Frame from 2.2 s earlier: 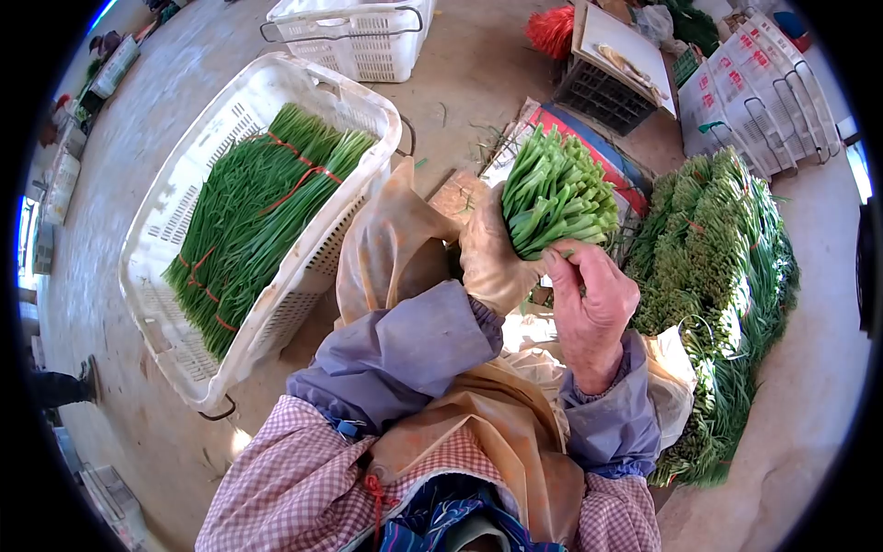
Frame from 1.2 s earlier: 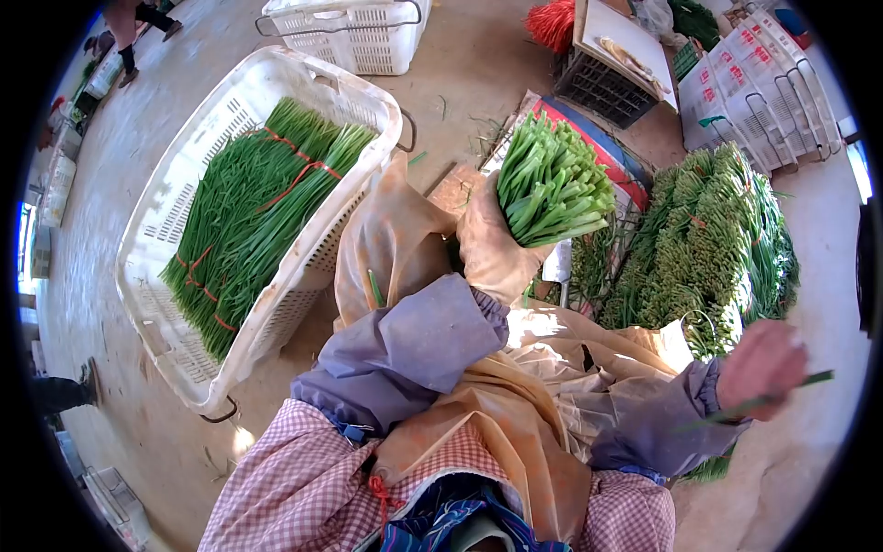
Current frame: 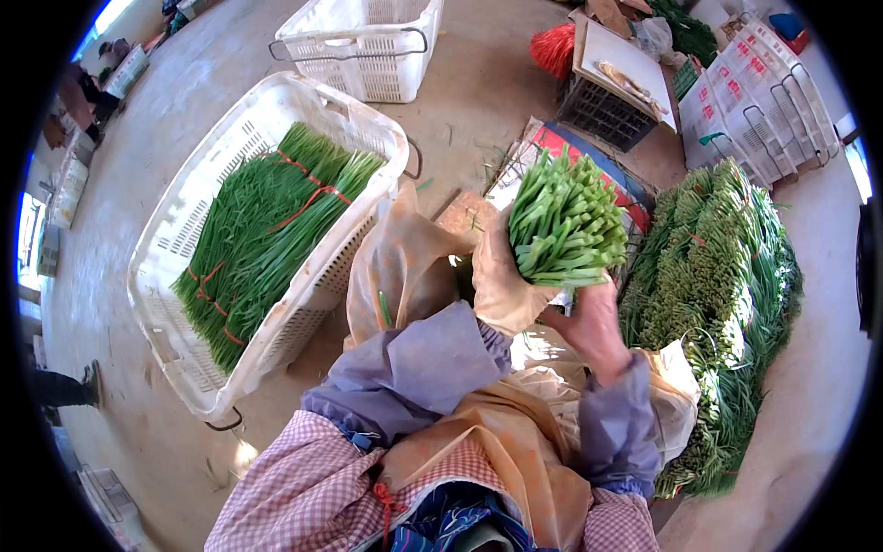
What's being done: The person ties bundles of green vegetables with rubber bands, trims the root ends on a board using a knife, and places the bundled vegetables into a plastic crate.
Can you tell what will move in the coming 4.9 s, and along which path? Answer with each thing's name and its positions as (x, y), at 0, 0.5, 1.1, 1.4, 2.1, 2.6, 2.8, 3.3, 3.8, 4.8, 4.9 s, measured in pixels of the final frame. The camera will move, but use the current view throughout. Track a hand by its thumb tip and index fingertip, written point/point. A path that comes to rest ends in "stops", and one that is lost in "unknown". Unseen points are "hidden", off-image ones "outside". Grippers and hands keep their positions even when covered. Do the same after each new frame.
bundle of green chives with red band: (566, 224) (558, 256) (536, 243) (516, 252) (525, 223) (526, 234) (527, 238) (551, 255) (551, 245) (549, 233) (547, 234)
left hand: (568, 269)/(526, 211) (497, 265)/(529, 214) (520, 269)/(509, 219) (515, 265)/(510, 221) (525, 276)/(493, 212) (463, 230)/(515, 207) (468, 226)/(520, 206) (513, 245)/(534, 222) (492, 222)/(536, 215) (477, 232)/(525, 208) (507, 257)/(533, 214)
right hand: (545, 308)/(569, 264) (547, 307)/(533, 278) (561, 284)/(571, 265) (513, 277)/(501, 247) (800, 297)/(795, 286) (571, 281)/(571, 263) (557, 279)/(563, 259) (611, 263)/(604, 247) (613, 273)/(618, 245) (583, 295)/(599, 245) (611, 264)/(617, 235)

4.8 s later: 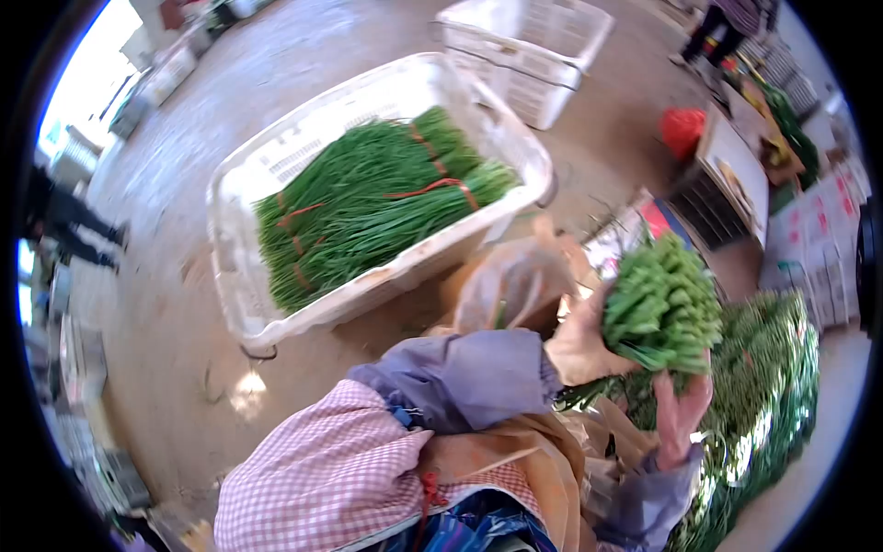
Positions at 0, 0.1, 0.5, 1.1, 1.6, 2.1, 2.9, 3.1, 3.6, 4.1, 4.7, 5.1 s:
bundle of green chives with red band: (660, 306) (659, 307) (644, 315) (659, 313) (675, 303) (303, 156) (442, 180) (442, 182) (410, 199) (386, 202) (399, 183) (399, 183)
left hand: (613, 284)/(648, 278) (629, 314)/(648, 284) (625, 294)/(646, 292) (617, 288)/(648, 294) (615, 351)/(608, 221) (250, 53)/(295, 56) (461, 183)/(444, 153) (460, 183)/(443, 154) (470, 178)/(456, 146) (472, 175)/(451, 145) (306, 183)/(310, 187) (337, 198)/(331, 203)
right hand: (662, 368)/(689, 331) (698, 350)/(711, 328) (685, 331)/(696, 320) (760, 424)/(765, 414) (630, 385)/(655, 322) (576, 251)/(559, 223) (539, 352)/(534, 346) (525, 360)/(522, 349) (540, 389)/(537, 381) (554, 389)/(553, 382) stops

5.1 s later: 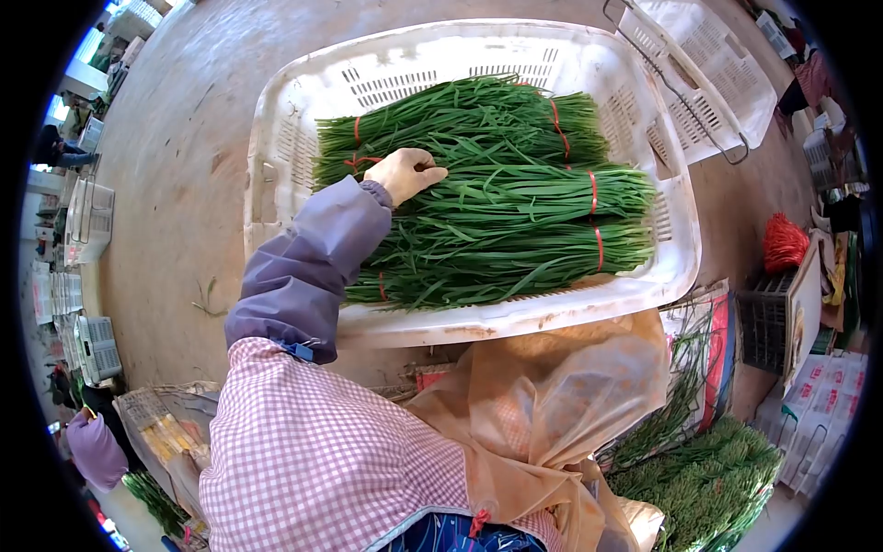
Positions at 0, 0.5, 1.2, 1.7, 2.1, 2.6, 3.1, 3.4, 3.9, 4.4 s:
bundle of green chives with red band: hidden hidden hidden (711, 538) (711, 538) (711, 538) (711, 538) (703, 551) outside (722, 435)
left hand: (444, 172)/(429, 170) (411, 168)/(408, 175) (622, 530)/(627, 500) outside/(623, 546) (632, 543)/(639, 529) (641, 505)/(643, 493) (620, 496)/(619, 486) (634, 504)/(637, 493) (746, 545)/(730, 545) (726, 535)/(761, 494)
right hand: (567, 441)/(569, 434) (559, 444)/(562, 436) outside outside outside outside outside outside unknown

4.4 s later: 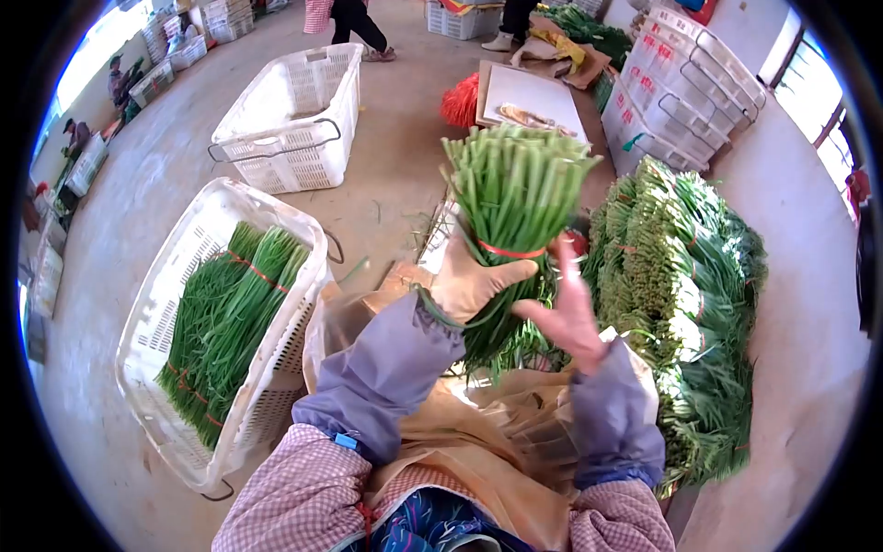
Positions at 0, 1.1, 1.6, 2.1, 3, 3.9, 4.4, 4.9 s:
bundle of green chives with red band: (510, 241) (376, 301) (366, 336) (384, 336) (391, 327) (404, 335) (386, 337) (394, 335)
left hand: (534, 265)/(514, 207) (314, 397)/(355, 361) (346, 390)/(336, 300) (371, 325)/(355, 270) (355, 300)/(371, 292) (384, 361)/(376, 298) (377, 342)/(366, 307) (373, 340)/(366, 308)
right hand: (516, 298)/(553, 232) (359, 387)/(330, 379) (430, 322)/(419, 303) (446, 359)/(450, 351) (405, 378)/(408, 365) (540, 310)/(548, 295) (414, 405)/(424, 388) (443, 355)/(444, 346)

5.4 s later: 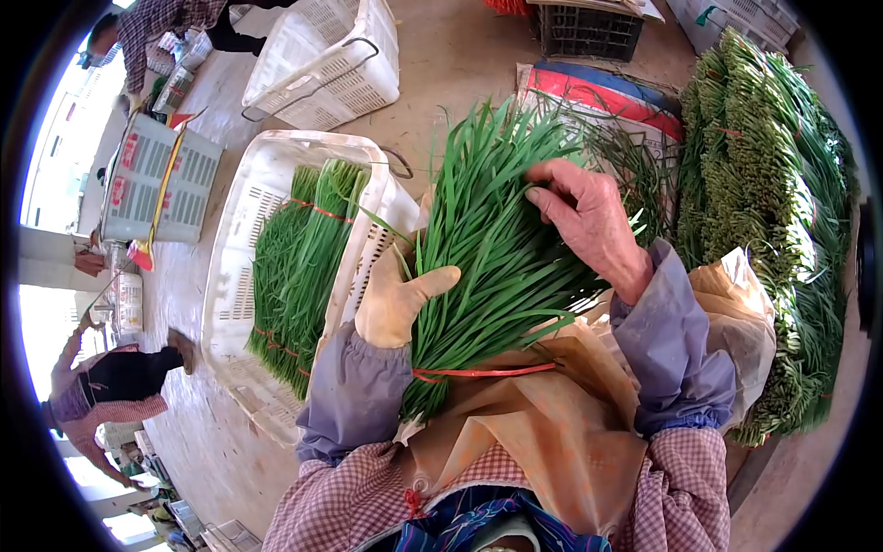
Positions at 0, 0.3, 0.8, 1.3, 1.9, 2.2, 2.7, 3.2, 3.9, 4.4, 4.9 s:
bundle of green chives with red band: (486, 255) (488, 252) (491, 239) (468, 221) (455, 217) (460, 217) (466, 216) (468, 223) (476, 224) (474, 237) (466, 245)
left hand: (450, 274)/(442, 227) (460, 271)/(450, 224) (455, 252)/(439, 191) (444, 227)/(429, 184) (421, 211)/(409, 167) (421, 211)/(413, 173) (450, 229)/(432, 176) (432, 221)/(426, 200) (430, 230)/(421, 196) (440, 245)/(431, 209) (442, 252)/(432, 215)
right hand: (533, 197)/(534, 180) (539, 190)/(537, 184) (711, 139)/(716, 128) (476, 282)/(483, 249) (505, 238)/(502, 220) (520, 203)/(521, 179) (510, 194)/(510, 187) (560, 161)/(556, 148) (651, 145)/(646, 144) (565, 162)/(570, 163) (472, 316)/(489, 249)

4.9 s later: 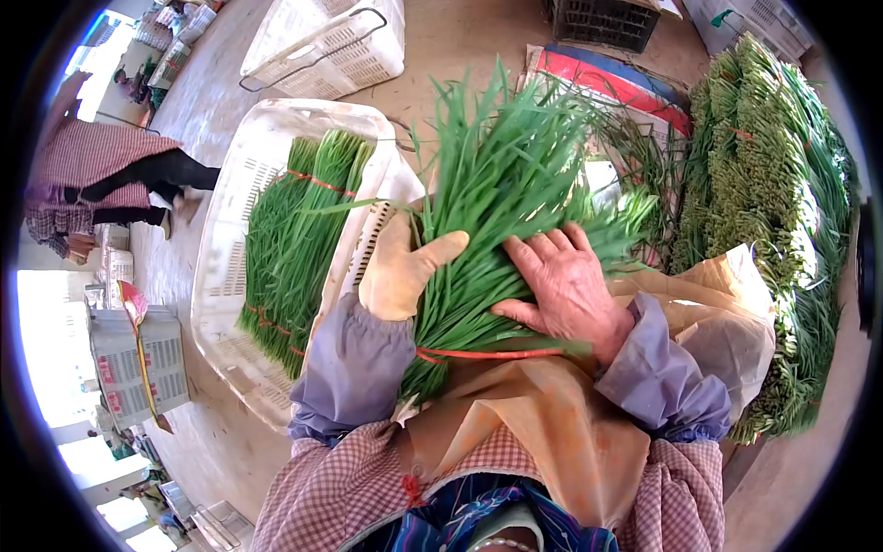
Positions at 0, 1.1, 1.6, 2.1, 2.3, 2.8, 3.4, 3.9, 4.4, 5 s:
bundle of green chives with red band: (490, 235) (495, 246) (494, 243) (505, 248) (509, 241) (485, 227) (483, 228) (520, 222) (533, 229) (545, 230)
left hand: (466, 242)/(452, 200) (448, 342)/(441, 241) (454, 340)/(442, 249) (461, 343)/(446, 251) (453, 341)/(440, 246) (457, 284)/(420, 205) (471, 266)/(446, 166) (507, 248)/(460, 149) (536, 274)/(485, 153) (542, 272)/(504, 157)
right hand: (494, 310)/(512, 239) (674, 203)/(675, 186) (564, 244)/(567, 252) (534, 278)/(537, 269) (551, 267)/(558, 268) (616, 291)/(638, 243) (542, 244)/(532, 221) (705, 198)/(708, 183) (557, 156)/(570, 149) (581, 163)/(578, 157)

